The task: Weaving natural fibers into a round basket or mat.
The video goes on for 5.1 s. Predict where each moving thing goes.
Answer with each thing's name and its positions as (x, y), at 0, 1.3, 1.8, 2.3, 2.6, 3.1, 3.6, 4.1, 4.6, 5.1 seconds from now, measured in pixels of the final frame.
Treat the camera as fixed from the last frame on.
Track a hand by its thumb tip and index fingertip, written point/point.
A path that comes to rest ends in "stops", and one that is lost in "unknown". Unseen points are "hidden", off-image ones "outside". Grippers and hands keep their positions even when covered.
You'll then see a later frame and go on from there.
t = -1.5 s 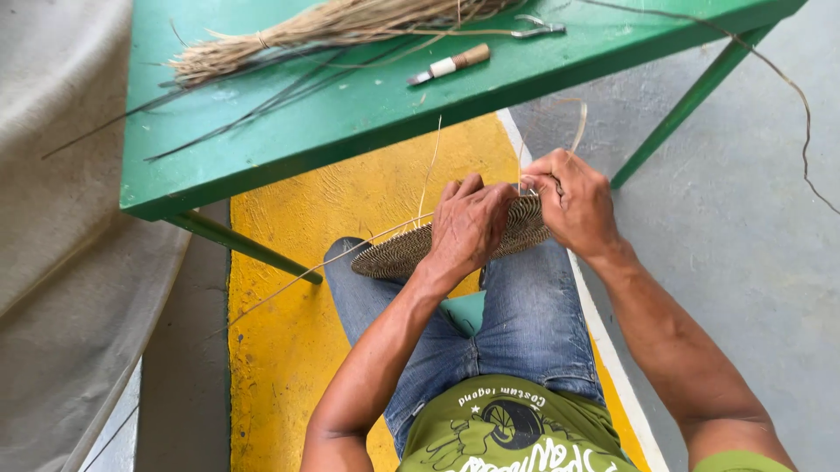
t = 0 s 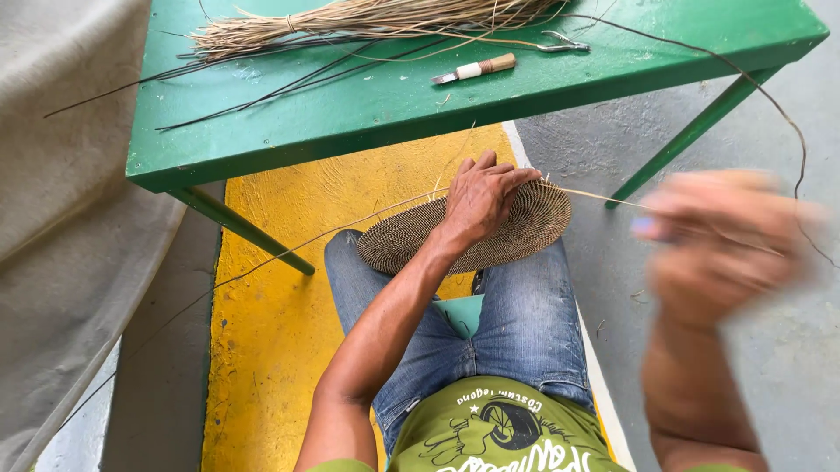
oval woven fiber mat: (465, 229) (461, 249) (462, 253) (464, 256) (464, 255) (460, 242) stops
thin tan weaving strand: (610, 199) (616, 239) (600, 182) (587, 263) (578, 270) (594, 164) (545, 181) (536, 122) (524, 135) (616, 249)
blue-handled awl: (644, 227) hidden hidden hidden hidden hidden hidden hidden hidden (720, 268)
left hand: (516, 193)/(537, 176) (518, 230)/(521, 214) (520, 237)/(521, 226) (522, 245)/(521, 234) (518, 246)/(524, 227) (524, 219)/(523, 214) (517, 197)/(538, 178) (523, 191)/(536, 178) (518, 196)/(531, 178) (513, 189)/(519, 173)
right hand: (713, 192)/(691, 196) (550, 199)/(550, 195) (541, 218)/(540, 195) (536, 224)/(536, 194) (534, 228)/(534, 195) (551, 201)/(556, 199) (550, 175)/(556, 159) (541, 199)/(543, 197) (527, 191)/(527, 187) (821, 233)/(773, 267)

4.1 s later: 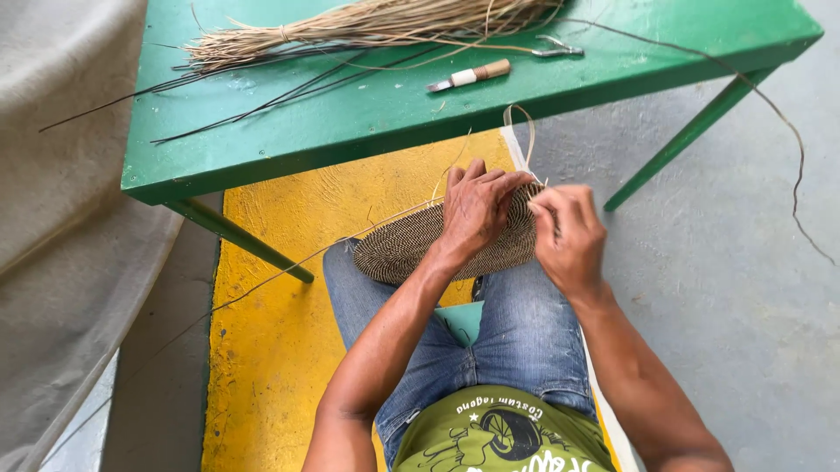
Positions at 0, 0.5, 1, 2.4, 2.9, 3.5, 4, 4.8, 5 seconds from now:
oval woven fiber mat: (455, 236) (454, 238) (454, 236) (455, 259) (456, 265) (455, 267) (454, 257) stops
thin tan weaving strand: (528, 121) (517, 134) (610, 245) (559, 286) (546, 290) (580, 235) (566, 292) (594, 175) (574, 141)
left hand: (517, 190)/(530, 177) (512, 195)/(525, 177) (507, 188)/(513, 172) (510, 242)/(508, 234) (509, 261)/(511, 250) (510, 269)/(497, 262) (500, 251)/(496, 240) (518, 222)/(517, 218) (511, 219)/(520, 208)
right hand: (535, 198)/(537, 195) (521, 190)/(521, 186) (811, 225)/(765, 260) (531, 220)/(529, 204) (540, 237)/(538, 216) (525, 265)/(539, 252) (541, 250)/(548, 236) (546, 208)/(555, 207) (545, 187)/(548, 188)

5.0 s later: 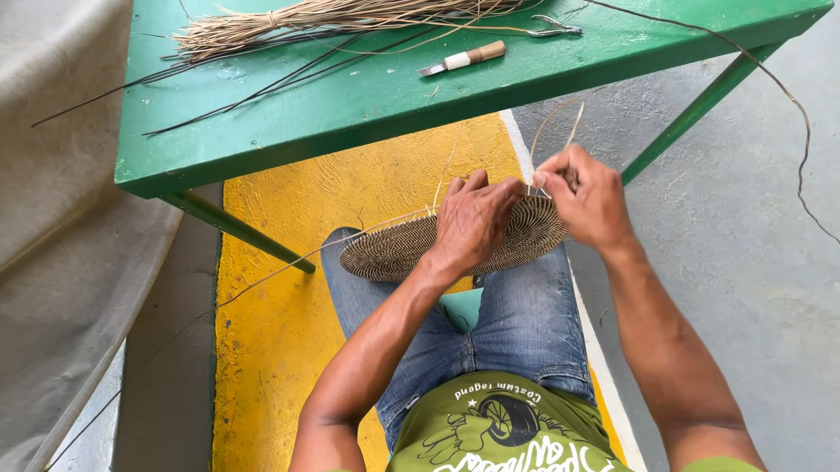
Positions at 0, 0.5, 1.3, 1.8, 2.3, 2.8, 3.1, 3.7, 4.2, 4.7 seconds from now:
oval woven fiber mat: (453, 240) (453, 236) (450, 239) (452, 240) (449, 241) (450, 248) (449, 252) (449, 255) stops
thin tan weaving strand: (576, 125) (519, 123) (526, 141) (599, 212) (553, 205) (590, 173) (595, 197) (594, 197) (595, 214) (551, 281)
blue-handled awl: hidden hidden hidden (699, 258) (623, 257) (570, 256) (572, 262) (571, 264) (571, 271) (565, 268)
left hand: (512, 206)/(521, 194) (505, 193)/(534, 176) (505, 200)/(528, 178) (512, 197)/(529, 179) (506, 209)/(507, 200) (506, 219)/(509, 211) (507, 227)/(510, 216) (504, 237)/(511, 221) (507, 242)/(513, 228) (520, 241)/(510, 229)
right hand: (546, 172)/(549, 174) (543, 188)/(548, 183) (525, 194)/(529, 187) (774, 225)/(745, 237) (544, 178)/(544, 171) (538, 188)/(541, 185) (535, 195)/(537, 194) (537, 201)/(538, 196) (534, 211)/(537, 205) (546, 206)/(550, 198)

